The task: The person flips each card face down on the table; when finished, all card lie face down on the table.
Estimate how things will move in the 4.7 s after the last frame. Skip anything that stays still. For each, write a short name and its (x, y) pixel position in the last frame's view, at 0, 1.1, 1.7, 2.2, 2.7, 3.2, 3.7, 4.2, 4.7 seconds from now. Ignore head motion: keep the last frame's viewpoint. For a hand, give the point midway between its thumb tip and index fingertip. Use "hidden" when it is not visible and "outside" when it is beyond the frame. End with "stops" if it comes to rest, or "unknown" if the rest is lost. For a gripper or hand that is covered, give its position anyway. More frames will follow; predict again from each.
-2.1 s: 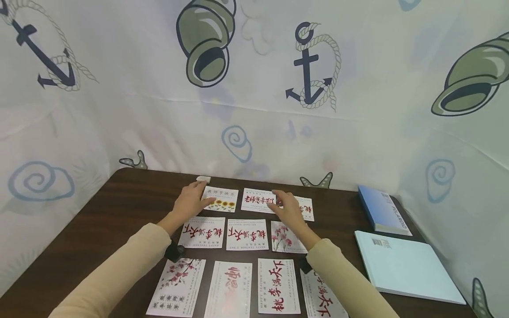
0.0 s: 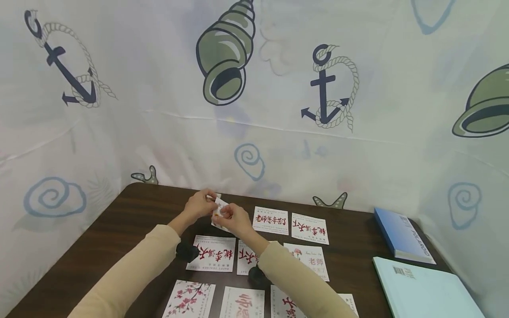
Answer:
left hand: (210, 202) (199, 210) (199, 212) (199, 211) (206, 205) (243, 207) (250, 211) (252, 205) (251, 200)
right hand: (214, 215) (230, 219) (229, 221) (274, 213) (277, 217) (278, 217) (278, 217) (277, 215) (253, 217)

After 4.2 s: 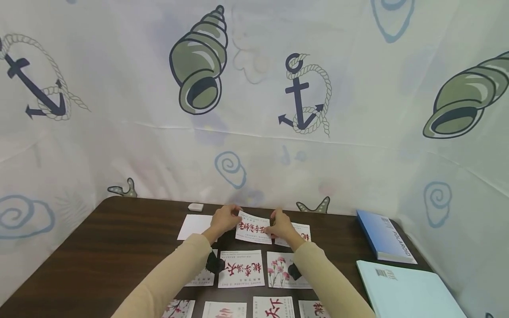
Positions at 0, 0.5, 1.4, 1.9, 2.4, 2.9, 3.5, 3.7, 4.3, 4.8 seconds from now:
white card with red calligraphy: (296, 234) (296, 234) (296, 234) (296, 234) (293, 231) (293, 230) (293, 229) (293, 229) (287, 226) (291, 223)
left hand: (234, 214) (233, 209) (225, 223) (227, 229) (227, 226) (229, 224) (267, 214) (272, 214) (270, 213) (275, 208)
right hand: (260, 223) (234, 226) (256, 227) (257, 236) (298, 221) (299, 225) (300, 224) (300, 224) (285, 225) (281, 222)

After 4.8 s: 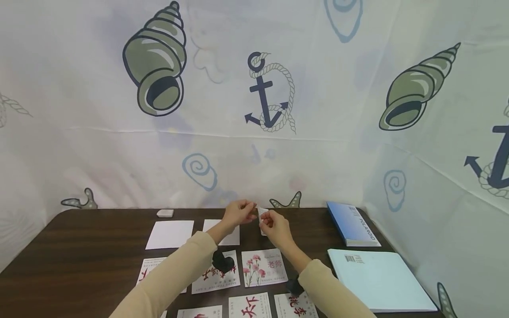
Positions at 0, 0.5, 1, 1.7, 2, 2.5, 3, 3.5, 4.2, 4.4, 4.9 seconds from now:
white card with red calligraphy: (263, 221) (265, 212) (268, 226) (269, 230) stops
white card with red calligraphy: (154, 272) (154, 272) (154, 272) (154, 272) (154, 272) (154, 272) (154, 272) (139, 294) (145, 287) (141, 283) (143, 274)
left hand: (248, 207) (245, 216) (247, 229) (247, 236) (247, 236) (225, 225) (144, 260) (135, 274) (134, 262) (135, 258) (142, 248)
right hand: (254, 221) (272, 214) (278, 229) (279, 233) (279, 234) (257, 226) (188, 259) (175, 265) (167, 266) (145, 276) (141, 273)

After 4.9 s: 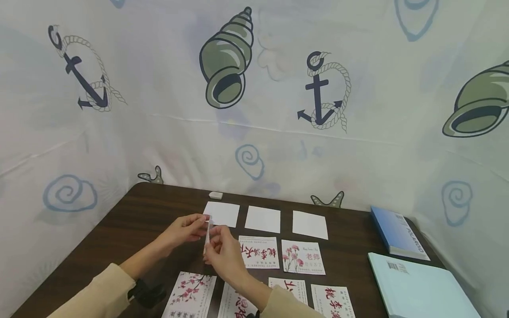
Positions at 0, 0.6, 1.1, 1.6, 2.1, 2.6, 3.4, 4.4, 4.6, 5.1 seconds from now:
white card with red calligraphy: (209, 236) (204, 242) stops
white card with red calligraphy: (258, 252) (258, 252) (258, 252) (259, 252) (258, 249) (258, 249) (255, 243) (259, 239) (257, 246) (257, 253)
left hand: (200, 220) (186, 233) (186, 236) (187, 235) (197, 230) (237, 232) (239, 229) (239, 235) (236, 238) (236, 244)
right hand: (201, 239) (216, 247) (218, 253) (267, 241) (267, 242) (267, 242) (238, 247) (268, 241) (269, 249) (269, 258)

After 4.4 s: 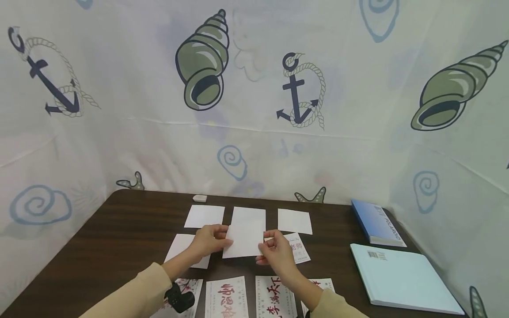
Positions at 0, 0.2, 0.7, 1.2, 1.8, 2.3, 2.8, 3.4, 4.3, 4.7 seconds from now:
white card with red calligraphy: (244, 239) (243, 246) (243, 253) stops
pink carnation greeting card: (291, 248) (291, 248) (291, 248) (286, 251) (287, 250) (287, 251) (288, 249) (290, 248) (287, 240) (290, 238)
left hand: (224, 236) (221, 240) (221, 246) (220, 245) (220, 245) (222, 240) (255, 238) (264, 236) (271, 230) (270, 235)
right hand: (253, 240) (254, 248) (255, 257) (272, 244) (290, 238) (291, 240) (293, 240) (294, 240) (278, 247) (296, 237)

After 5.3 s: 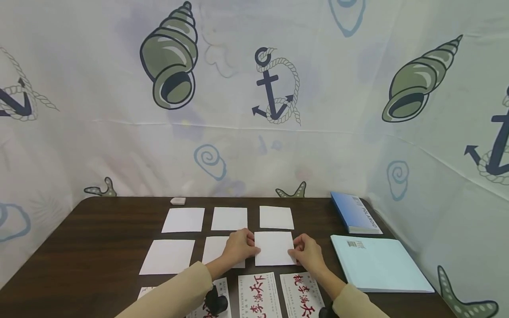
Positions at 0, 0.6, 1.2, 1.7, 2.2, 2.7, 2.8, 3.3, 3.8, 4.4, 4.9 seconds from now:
plum blossom greeting card: (146, 292) (146, 292) (146, 292) (146, 292) (146, 292) outside outside outside outside outside outside
left hand: (250, 245) (252, 246) (251, 245) (207, 257) (144, 291) (137, 301) (137, 300) (132, 294) (130, 292) (137, 287) (129, 295)
right hand: (284, 247) (286, 249) (282, 244) (231, 263) (180, 285) (171, 294) (171, 294) (166, 292) outside (156, 301) (155, 312)

